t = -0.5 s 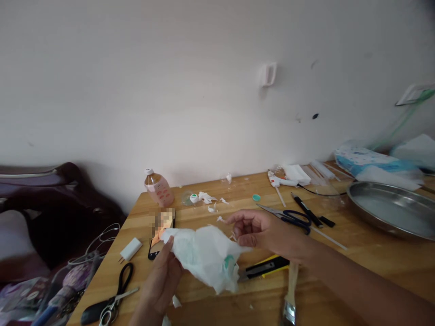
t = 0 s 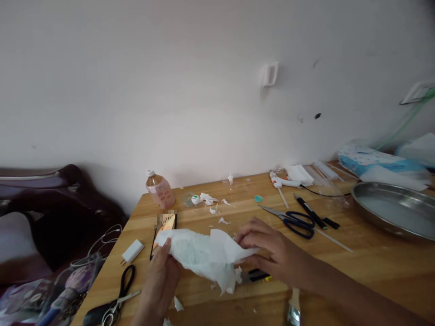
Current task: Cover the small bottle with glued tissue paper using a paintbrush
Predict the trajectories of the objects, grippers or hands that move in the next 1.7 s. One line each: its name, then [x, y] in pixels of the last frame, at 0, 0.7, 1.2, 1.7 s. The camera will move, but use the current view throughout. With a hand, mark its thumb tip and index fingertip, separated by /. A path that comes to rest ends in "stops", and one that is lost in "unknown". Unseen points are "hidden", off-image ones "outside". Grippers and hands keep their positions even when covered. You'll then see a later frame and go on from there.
small tissue-covered bottle with teal neck: [200, 255] [180, 245] [180, 241] [176, 242]
torn white tissue scrap: [230, 247] [272, 183] [270, 184] [263, 190]
left hand: [174, 238]/[178, 231] [166, 239]/[172, 225] [166, 237]/[170, 223] [163, 240]/[163, 225]
right hand: [245, 264]/[242, 256] [290, 179]/[287, 172] [282, 185]/[276, 176] [272, 201]/[270, 198]

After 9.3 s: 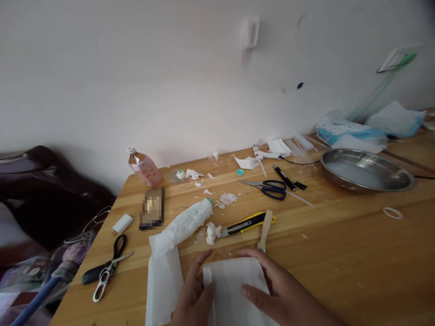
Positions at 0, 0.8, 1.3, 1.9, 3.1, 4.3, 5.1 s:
white tissue sheet: [235, 290] [232, 293] [228, 286] [229, 282] [222, 301] [222, 313] [223, 311]
right hand: [243, 280]/[235, 256] [234, 271]/[229, 273] [227, 264]/[226, 251] [230, 260]/[227, 262] [230, 276]/[225, 266] [233, 283]/[239, 300] [231, 307]/[234, 312]

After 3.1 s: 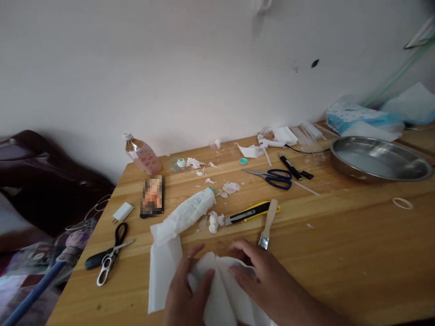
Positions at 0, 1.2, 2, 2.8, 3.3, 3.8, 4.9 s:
white tissue sheet: [226, 290] [225, 299] [226, 298] [234, 315] outside [233, 314] [224, 311]
left hand: [210, 264]/[201, 248] [195, 299]/[210, 271] [198, 299]/[210, 274] [203, 306]/[210, 280] [203, 306]/[212, 279] [185, 317]/[199, 291] [210, 283]/[214, 296]
right hand: [234, 265]/[228, 255] [236, 271]/[242, 287] [235, 294]/[236, 298] [245, 295]/[249, 316] unknown

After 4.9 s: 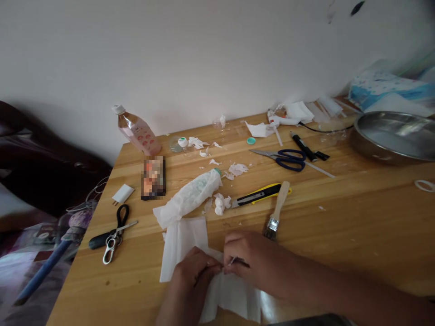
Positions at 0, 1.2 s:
white tissue sheet: [232, 290] [243, 264]
left hand: [216, 263]/[222, 275] [230, 243]/[231, 252]
right hand: [229, 270]/[228, 275] [245, 280]/[241, 256]

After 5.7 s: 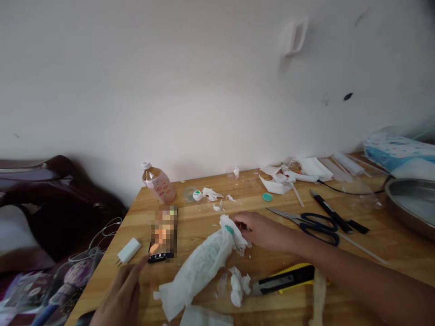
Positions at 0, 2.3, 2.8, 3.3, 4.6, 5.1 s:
small tissue-covered bottle with teal neck: [200, 264] [212, 244] [282, 204] [296, 216] [292, 211] [293, 211]
white tissue sheet: [235, 234] [242, 220] [270, 185] hidden hidden hidden
right hand: [240, 232]/[238, 237] [248, 219]/[239, 216] [301, 182]/[276, 181] unknown

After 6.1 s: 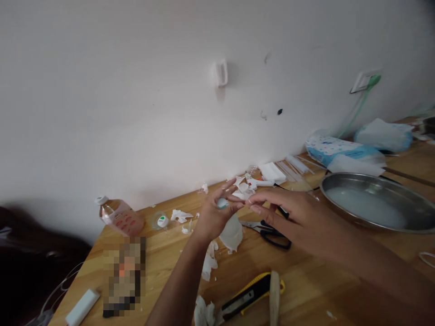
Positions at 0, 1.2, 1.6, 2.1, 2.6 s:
left hand: [245, 204]/[244, 193] [217, 193]/[237, 181] [227, 194]/[239, 187] [217, 197]/[217, 173] [225, 213]/[227, 208]
right hand: [255, 207]/[247, 208] [235, 216]/[236, 209] [235, 211]/[237, 213] [236, 208]/[224, 196] [233, 213]/[230, 202]

